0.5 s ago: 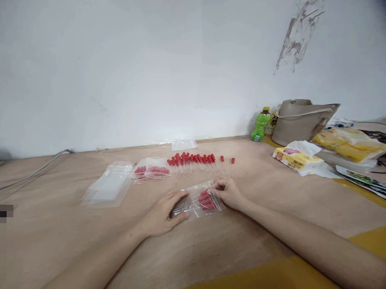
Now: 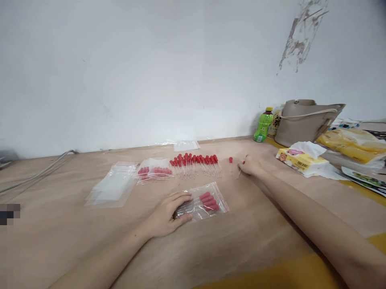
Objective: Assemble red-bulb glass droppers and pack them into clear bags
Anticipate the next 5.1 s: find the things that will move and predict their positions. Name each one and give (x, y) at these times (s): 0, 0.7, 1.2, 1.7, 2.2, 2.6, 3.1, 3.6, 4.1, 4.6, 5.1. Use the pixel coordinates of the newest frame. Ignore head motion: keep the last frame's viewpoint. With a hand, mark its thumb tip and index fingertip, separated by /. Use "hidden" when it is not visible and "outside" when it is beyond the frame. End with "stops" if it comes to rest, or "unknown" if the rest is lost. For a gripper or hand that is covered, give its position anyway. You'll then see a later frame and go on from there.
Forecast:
clear zip bag of red droppers: (201, 203) (201, 203) (201, 203) (201, 202) (200, 202) (200, 202) (200, 203) (183, 207) (175, 199) (129, 151) (155, 170)
red-bulb glass dropper: (231, 165) (227, 175) (221, 180) (213, 186) (203, 193) hidden hidden hidden hidden hidden hidden
red-bulb glass dropper: (241, 170) (239, 166) (247, 169) (254, 173) (266, 182) (266, 182) (251, 184) (238, 185) (225, 179) stops
right hand: (240, 165)/(243, 160) (231, 171)/(233, 166) (225, 175)/(228, 172) (222, 180)/(223, 178) (212, 186)/(214, 188) (216, 189)/(212, 190) (236, 186)/(237, 182) (237, 190)/(239, 192) (224, 180)/(222, 178) stops

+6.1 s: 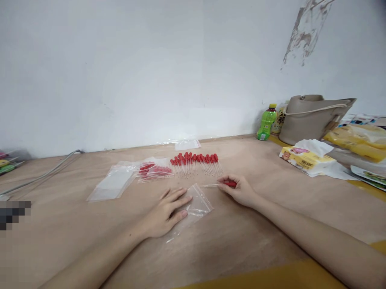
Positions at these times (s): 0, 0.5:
red-bulb glass dropper: (220, 185) (221, 192)
right hand: (220, 185)/(218, 182) (219, 194)/(218, 190)

